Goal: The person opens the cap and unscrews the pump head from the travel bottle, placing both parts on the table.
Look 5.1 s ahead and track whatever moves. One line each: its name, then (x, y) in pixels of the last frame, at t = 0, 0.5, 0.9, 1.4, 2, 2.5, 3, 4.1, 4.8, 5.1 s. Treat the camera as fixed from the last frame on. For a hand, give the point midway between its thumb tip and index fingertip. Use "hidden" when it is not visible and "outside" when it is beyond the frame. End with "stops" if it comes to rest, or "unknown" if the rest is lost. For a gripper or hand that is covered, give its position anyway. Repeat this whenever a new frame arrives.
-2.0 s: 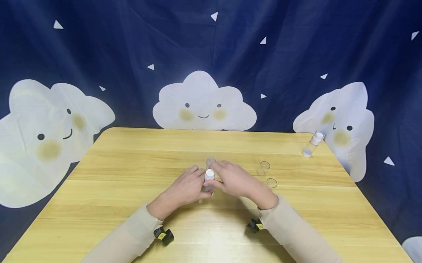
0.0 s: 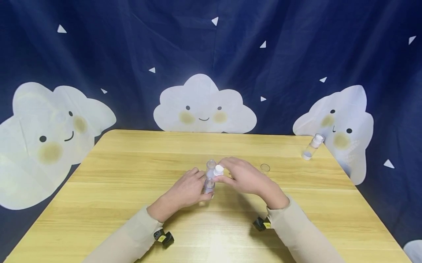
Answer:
white pump head: (218, 171) (226, 174) (230, 177) (237, 180) (240, 185) (239, 190) stops
right hand: (214, 177) (223, 178) (228, 181) (236, 184) (239, 188) (239, 193) stops

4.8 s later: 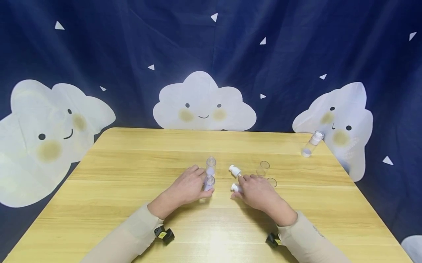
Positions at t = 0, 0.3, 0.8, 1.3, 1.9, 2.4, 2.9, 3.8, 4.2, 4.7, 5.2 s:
left hand: (208, 185) (209, 186) (207, 189) (207, 189) (207, 186) (206, 184) (211, 176) (227, 171) (230, 168) (237, 167) (248, 166)
right hand: (236, 191) (237, 192) (236, 192) (237, 189) (254, 171) (281, 159) (292, 155) (314, 152) (318, 148) (312, 145) (313, 148)

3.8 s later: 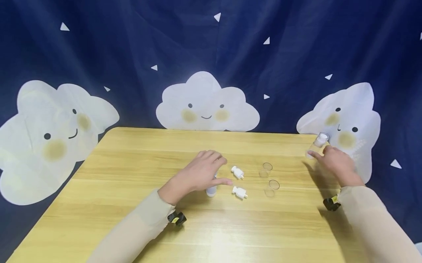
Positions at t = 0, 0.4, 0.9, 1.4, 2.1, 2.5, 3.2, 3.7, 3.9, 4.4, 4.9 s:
capped clear pump bottle: (318, 145) (316, 145) (316, 145) (317, 148) (315, 156) (312, 162) (305, 176) (300, 179) (300, 181) (301, 188) (300, 199)
left hand: (228, 172) (232, 169) (239, 168) (250, 168) (273, 170) (278, 170) (292, 171) (301, 174) (303, 178) (305, 182) (301, 192)
right hand: (318, 154) (323, 149) (316, 147) (317, 150) (313, 158) (310, 164) (301, 178) (294, 183) (292, 183) (289, 189) (288, 201)

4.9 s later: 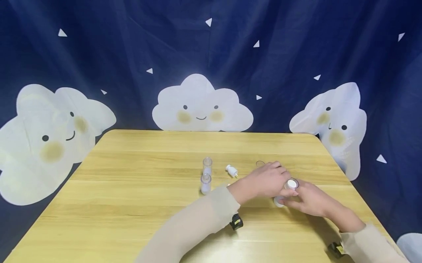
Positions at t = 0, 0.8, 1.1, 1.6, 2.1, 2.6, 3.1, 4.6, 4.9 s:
capped clear pump bottle: (287, 191) (268, 201) (257, 203) (240, 202) (223, 201) (212, 200) (206, 199) stops
left hand: (291, 188) (271, 198) (259, 201) (241, 201) (225, 199) (213, 198) (209, 196) (206, 211) (206, 209)
right hand: (280, 197) (261, 208) (251, 211) (235, 212) (220, 210) (210, 208) (205, 207) (200, 196) (200, 198)

